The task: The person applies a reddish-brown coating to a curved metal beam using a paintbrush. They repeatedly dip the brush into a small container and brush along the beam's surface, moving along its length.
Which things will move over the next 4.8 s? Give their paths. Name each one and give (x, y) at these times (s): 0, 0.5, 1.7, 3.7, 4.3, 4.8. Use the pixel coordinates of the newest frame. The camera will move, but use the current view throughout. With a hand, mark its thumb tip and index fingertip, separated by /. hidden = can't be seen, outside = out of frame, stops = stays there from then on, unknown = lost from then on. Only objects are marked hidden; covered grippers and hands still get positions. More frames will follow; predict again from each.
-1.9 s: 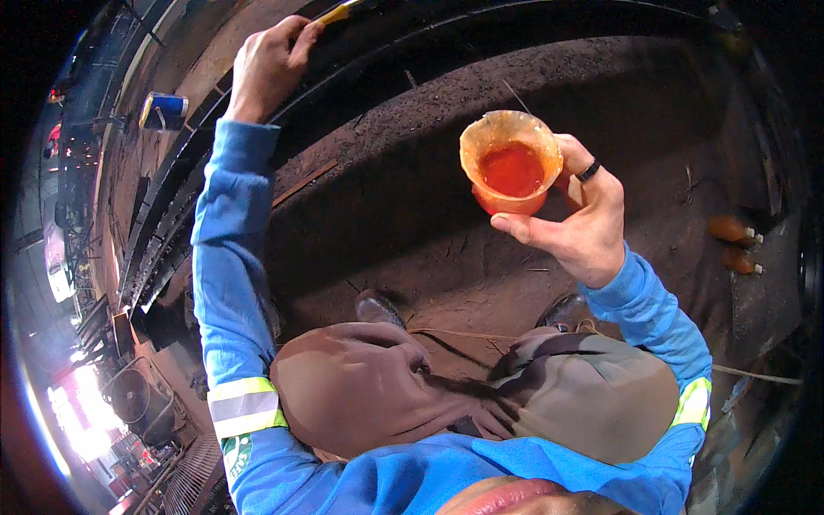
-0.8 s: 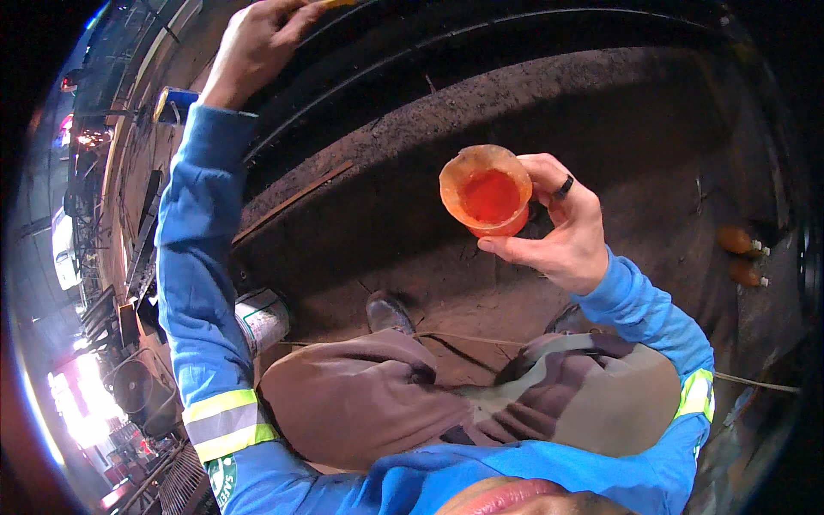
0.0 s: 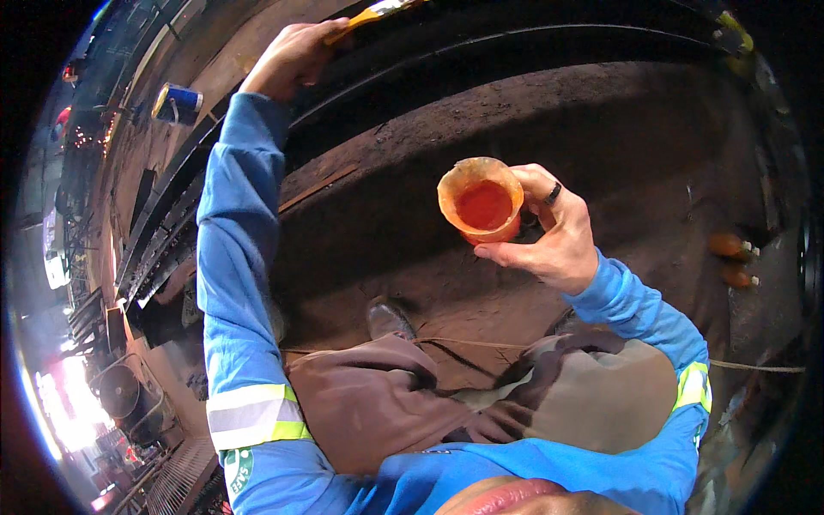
yellow-handled paintbrush: (366, 17) (353, 8) (350, 34) (280, 69) (317, 97) (372, 143)
small orange-stained plastic cup: (482, 202) (483, 203) (484, 210) (493, 208) (458, 156) (470, 152)
left hand: (342, 19)/(339, 44) (338, 13)/(341, 38) (327, 43)/(317, 39) (261, 76)/(254, 75) (271, 59)/(267, 54) (327, 151)/(328, 124)
right hand: (482, 254)/(489, 181) (482, 256)/(490, 181) (485, 260)/(492, 187) (487, 256)/(493, 188) (467, 216)/(461, 132) (477, 192)/(476, 132)

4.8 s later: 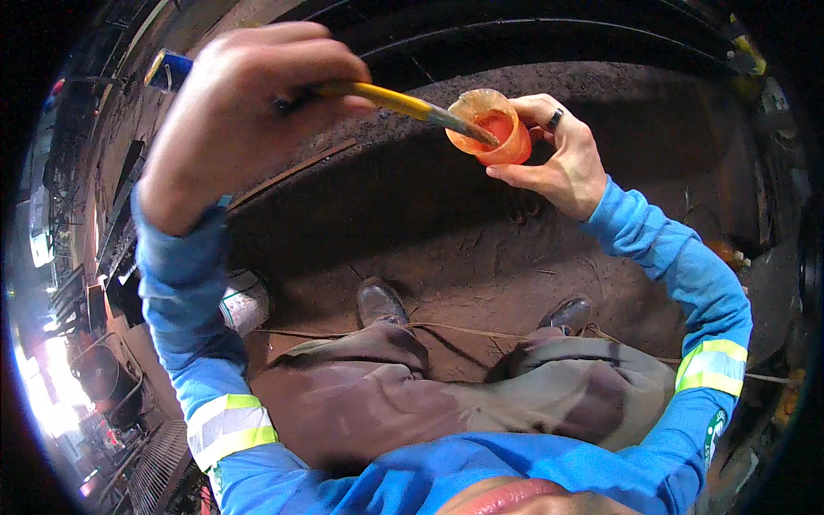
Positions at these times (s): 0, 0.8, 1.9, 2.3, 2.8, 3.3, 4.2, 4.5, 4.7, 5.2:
yellow-handled paintbrush: (402, 103) (396, 97) outside (289, 19) (291, 38) (307, 25) (316, 3) outside (279, 20) (268, 38)
small orange-stained plastic cup: (492, 130) (497, 122) (534, 68) (499, 127) (476, 172) (473, 177) (464, 170) (467, 170) (472, 172) (477, 171)
left hand: (347, 107)/(353, 77) (368, 88)/(346, 107) (233, 20)/(263, 22) unknown
right hand: (495, 173)/(499, 110) (500, 159)/(508, 105) (520, 98)/(542, 56) (492, 166)/(505, 115) (483, 224)/(484, 152) (481, 227)/(478, 157) (474, 216)/(471, 149) (476, 216)/(474, 150) (484, 221)/(479, 155) (485, 217)/(483, 151)

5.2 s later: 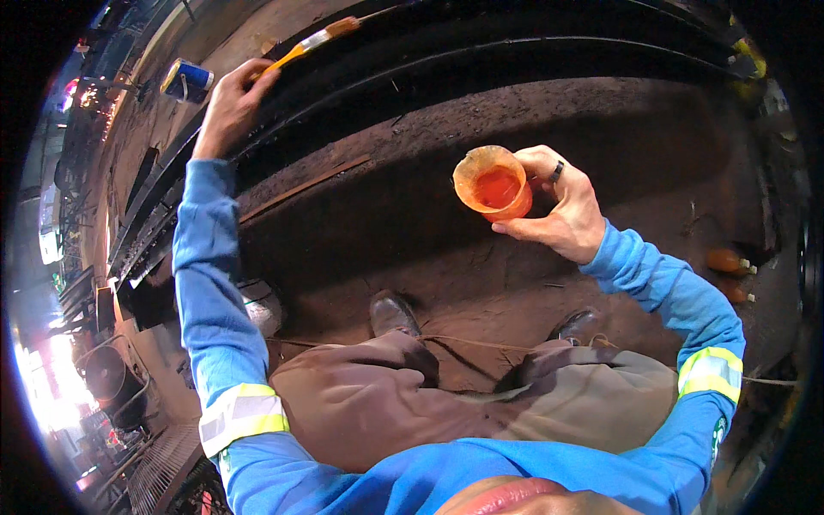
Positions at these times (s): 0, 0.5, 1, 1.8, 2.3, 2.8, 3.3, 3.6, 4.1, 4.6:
yellow-handled paintbrush: (295, 51) (349, 35) (369, 26) (272, 51) (287, 61) (311, 50) (301, 56) (227, 110) (282, 62) (229, 97)
small orange-stained plastic cup: (493, 185) (480, 187) (478, 186) (472, 188) (463, 188) (463, 183) (466, 174) (471, 169) (569, 175) (673, 109)
left hand: (274, 71)/(273, 68) (324, 50)/(321, 40) (360, 30)/(343, 27) (249, 72)/(250, 71) (267, 79)/(262, 70) (289, 62)/(281, 52) (281, 71)/(275, 60) (211, 123)/(210, 118) (267, 77)/(265, 68) (210, 117)/(205, 111)
right hand: (500, 229)/(499, 167) (490, 230)/(486, 167) (490, 230)/(485, 166) (481, 228)/(477, 169) (474, 228)/(467, 170) (472, 223)/(466, 165) (474, 216)/(467, 156) (479, 209)/(476, 150) (546, 242)/(555, 126) (675, 173)/(692, 98)

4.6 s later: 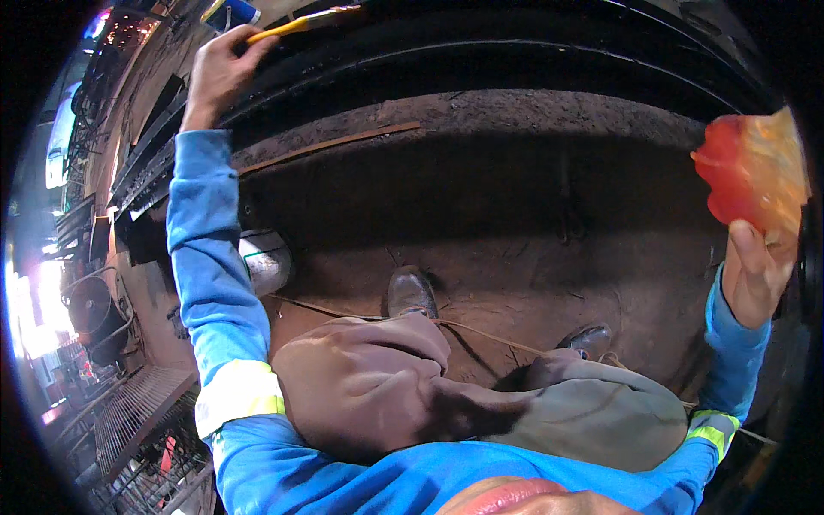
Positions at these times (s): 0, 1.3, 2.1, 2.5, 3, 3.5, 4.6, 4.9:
yellow-handled paintbrush: (297, 24) (552, 122) (489, 78) (516, 87) (486, 49) (506, 69) (317, 34) (293, 38)
small orange-stained plastic cup: (749, 174) (581, 137) (577, 128) (576, 121) (570, 120) (567, 119) (555, 138) (554, 138)
left hand: (271, 40)/(265, 34) (509, 120)/(520, 100) (449, 69)/(432, 68) (479, 81)/(458, 84) (437, 39)/(426, 60) (463, 57)/(453, 79) (296, 49)/(293, 36) (273, 51)/(271, 39)
right hand: (739, 227)/(764, 171) (578, 182)/(593, 119) (569, 164)/(588, 112) (563, 154)/(585, 108) (561, 157)/(576, 106) (556, 154)/(576, 105) (548, 185)/(560, 120) (546, 186)/(558, 121)

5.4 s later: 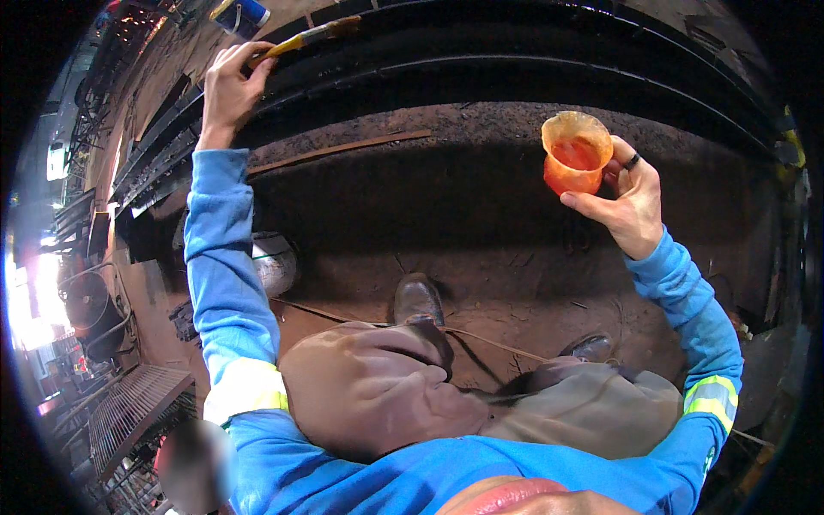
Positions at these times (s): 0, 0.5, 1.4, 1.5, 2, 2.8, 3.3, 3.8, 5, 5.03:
yellow-handled paintbrush: (292, 44) (286, 58) (305, 43) (289, 42) (321, 40) (293, 34) (273, 39) (284, 49) (331, 19) (317, 25)
small orange-stained plastic cup: (575, 154) (569, 158) (566, 156) (560, 155) (561, 155) (564, 159) (553, 160) (558, 159) (543, 162) (538, 163)
left hand: (271, 59)/(270, 46) (264, 69)/(265, 56) (280, 56)/(279, 42) (266, 53)/(266, 39) (298, 53)/(299, 37) (271, 54)/(273, 40) (257, 58)/(259, 46) (260, 63)/(269, 43) (306, 29)/(305, 17) (295, 36)/(295, 24)
right hand: (563, 197)/(577, 136) (559, 199)/(571, 140) (556, 199)/(566, 140) (551, 199)/(563, 140) (551, 198)/(561, 140) (553, 200)/(564, 144) (545, 204)/(557, 144) (550, 203)/(561, 141) (541, 210)/(551, 147) (539, 210)/(550, 148)

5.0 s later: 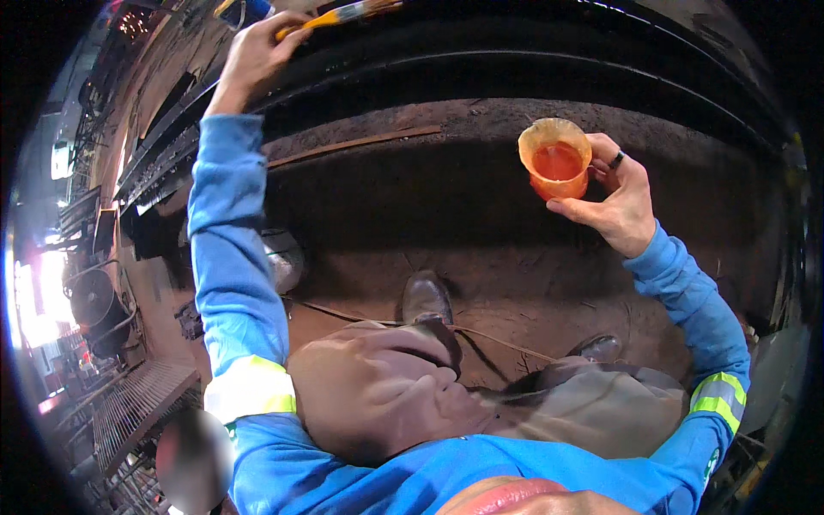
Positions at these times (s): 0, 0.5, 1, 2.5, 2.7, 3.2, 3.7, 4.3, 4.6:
yellow-handled paintbrush: (328, 18) (277, 29) (277, 38) (365, 18) (317, 38) outside outside (333, 35) outside
small orange-stained plastic cup: (555, 160) (549, 162) (552, 158) (549, 164) (564, 174) (633, 226) (663, 207) (650, 191) (639, 186)
left hand: (306, 29)/(305, 17) (267, 46)/(266, 35) (260, 54)/(258, 44) (342, 25)/(344, 12) (301, 47)/(301, 36) outside outside (319, 38)/(315, 29) (403, 0)/outside
right hand: (556, 207)/(567, 144) (550, 207)/(558, 146) (547, 204)/(556, 145) (547, 212)/(556, 148) (560, 222)/(571, 156) (615, 268)/(636, 206) (646, 246)/(667, 191) (636, 230)/(656, 177) (625, 228)/(645, 172)

